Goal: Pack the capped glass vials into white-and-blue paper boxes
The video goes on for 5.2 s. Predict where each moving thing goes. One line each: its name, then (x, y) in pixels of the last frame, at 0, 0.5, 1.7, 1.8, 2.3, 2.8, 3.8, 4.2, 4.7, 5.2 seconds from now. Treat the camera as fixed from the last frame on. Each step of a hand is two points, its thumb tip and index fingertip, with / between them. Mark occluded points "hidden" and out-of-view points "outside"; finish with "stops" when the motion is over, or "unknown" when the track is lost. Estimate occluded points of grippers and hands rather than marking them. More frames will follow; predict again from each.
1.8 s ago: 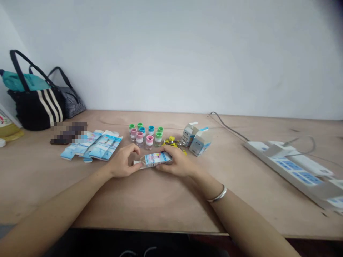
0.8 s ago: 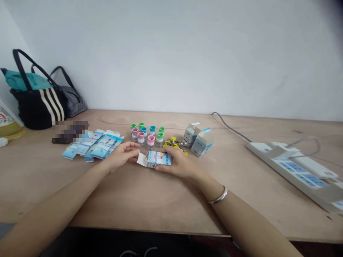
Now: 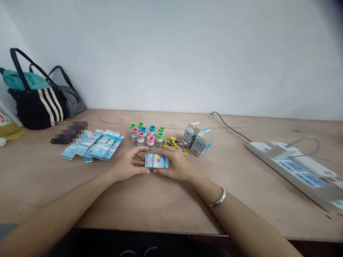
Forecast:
white-and-blue paper box: (157, 161) (160, 159) (200, 142) stops
white-and-blue paper box: (105, 146) (105, 146) (107, 144) (107, 144) (124, 125) (153, 165) (157, 160) (154, 168) (157, 161) (155, 162)
left hand: (149, 170)/(150, 149) (147, 171)/(150, 150) (116, 143)/(116, 140) (113, 144)/(114, 138) (117, 138)/(126, 127) (146, 181)/(153, 149) (143, 152)/(144, 151) (146, 156)/(144, 152) (144, 163)/(147, 158) (144, 158)/(145, 153)
right hand: (155, 170)/(151, 152) (163, 165)/(164, 155) (165, 156)/(168, 155) (163, 159)/(166, 157) (159, 156)/(165, 158) (159, 158)/(164, 149) (162, 151)/(163, 138) (157, 184)/(147, 152) (157, 167)/(152, 152) (155, 168)/(150, 153)

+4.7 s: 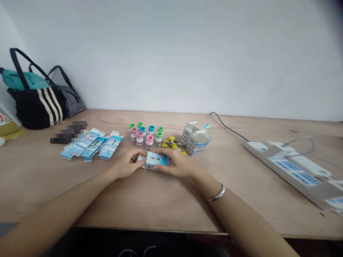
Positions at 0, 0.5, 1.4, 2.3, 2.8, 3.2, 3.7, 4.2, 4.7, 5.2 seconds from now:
white-and-blue paper box: (156, 161) (154, 161) (179, 166) (206, 151) stops
white-and-blue paper box: (110, 146) (110, 146) (110, 146) (112, 144) (141, 136) (152, 170) (154, 164) (155, 162) (154, 164) (147, 152)
left hand: (143, 162)/(146, 157) (144, 158)/(145, 152) (147, 172)/(150, 156) (114, 150)/(117, 142) (125, 140)/(122, 129) (145, 162)/(148, 156) (141, 165)/(142, 158) (141, 165)/(143, 154) (144, 168)/(146, 157) (137, 162)/(141, 147)
right hand: (156, 166)/(152, 152) (154, 167)/(149, 152) (180, 164)/(177, 148) (157, 168)/(160, 166) (157, 156)/(168, 130) (159, 185)/(149, 153) (156, 172)/(150, 153) (154, 171)/(150, 153) (153, 174)/(147, 154) (155, 165)/(157, 139)

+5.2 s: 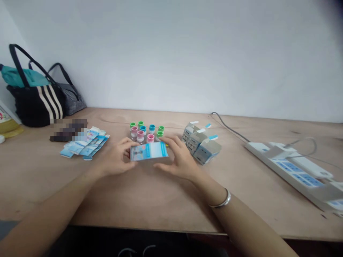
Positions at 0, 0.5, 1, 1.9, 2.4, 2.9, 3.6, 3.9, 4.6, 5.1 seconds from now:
white-and-blue paper box: (147, 151) (122, 126) stops
white-and-blue paper box: (84, 141) (84, 141) (84, 142) (153, 168) (150, 158) (155, 162) (154, 162) (154, 163) (152, 163) (132, 144)
left hand: (137, 161)/(141, 146) (126, 136)/(115, 127) (99, 138)/(92, 128) (146, 181)/(154, 154) (142, 163)/(148, 151) (139, 168)/(143, 149) (136, 155)/(137, 149) (143, 159)/(143, 152) (150, 174)/(152, 153) (125, 154)/(128, 144)
right hand: (155, 164)/(158, 139) (156, 166)/(152, 152) (155, 169)/(151, 156) (155, 179)/(149, 152) (158, 166)/(148, 152) (157, 170)/(159, 162) (156, 170)/(160, 161) (155, 171)/(159, 162) (153, 170)/(157, 164) (156, 161)/(156, 147)

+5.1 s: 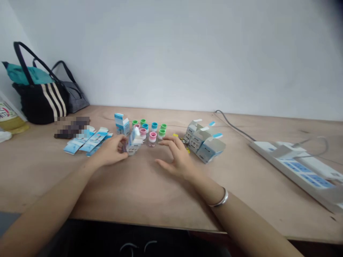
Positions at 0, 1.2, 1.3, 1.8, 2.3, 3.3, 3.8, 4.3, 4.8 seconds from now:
white-and-blue paper box: (134, 141) (120, 133) stops
white-and-blue paper box: (94, 141) (84, 103) (109, 107) (155, 170) (159, 164) (158, 169) (161, 164) stops
left hand: (127, 152)/(130, 142) (84, 120)/(80, 109) (99, 124)/(93, 113) (150, 157)/(153, 154) (149, 157)/(148, 151) (144, 164)/(149, 157) (146, 167)/(149, 162) (130, 165)/(138, 159) (136, 161)/(144, 157)
right hand: (158, 159)/(158, 145) (157, 159)/(155, 146) (158, 156)/(164, 136) (161, 188)/(148, 151) (158, 173)/(149, 153) (162, 189)/(150, 155) (158, 173)/(150, 154) stops

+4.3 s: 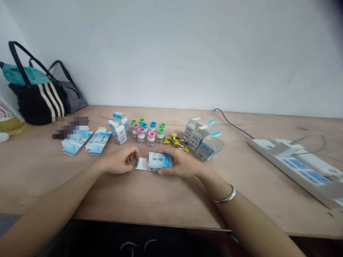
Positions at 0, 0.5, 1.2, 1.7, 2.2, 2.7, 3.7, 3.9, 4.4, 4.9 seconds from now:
white-and-blue paper box: (159, 161) (157, 162) (156, 164) (155, 161) (151, 155) (128, 138) (123, 132) stops
white-and-blue paper box: (99, 141) (99, 141) (99, 141) (99, 141) (99, 141) (99, 141) (98, 139) (94, 138) (149, 137) (157, 160)
left hand: (130, 164)/(138, 159) (135, 160)/(143, 156) (145, 159)/(143, 155) (152, 174)/(157, 153) (143, 165)/(152, 146) (127, 149)/(119, 144) (109, 148)/(104, 137) (99, 143)/(98, 131) (132, 145)/(133, 130) (147, 159)/(154, 154)
right hand: (160, 172)/(152, 151) (158, 172)/(149, 151) (157, 175)/(149, 154) (155, 172)/(148, 150) (160, 163)/(158, 142) (157, 173)/(151, 160) (157, 173)/(151, 163) (157, 173)/(152, 162) (160, 156)/(179, 121) (156, 174)/(153, 147)

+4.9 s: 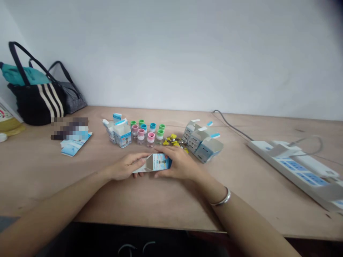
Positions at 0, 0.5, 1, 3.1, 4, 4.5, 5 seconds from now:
white-and-blue paper box: (156, 162) (156, 161) (154, 161) (113, 141) stops
white-and-blue paper box: (76, 143) (76, 143) (76, 143) hidden (158, 158) stops
left hand: (147, 160)/(154, 155) (145, 164)/(148, 158) (146, 158)/(146, 144) unknown
right hand: (156, 176)/(152, 149) (152, 170)/(148, 150) (151, 170)/(146, 149) (154, 178)/(150, 149) (158, 165)/(154, 148) (158, 171)/(154, 148) (155, 167)/(151, 150)

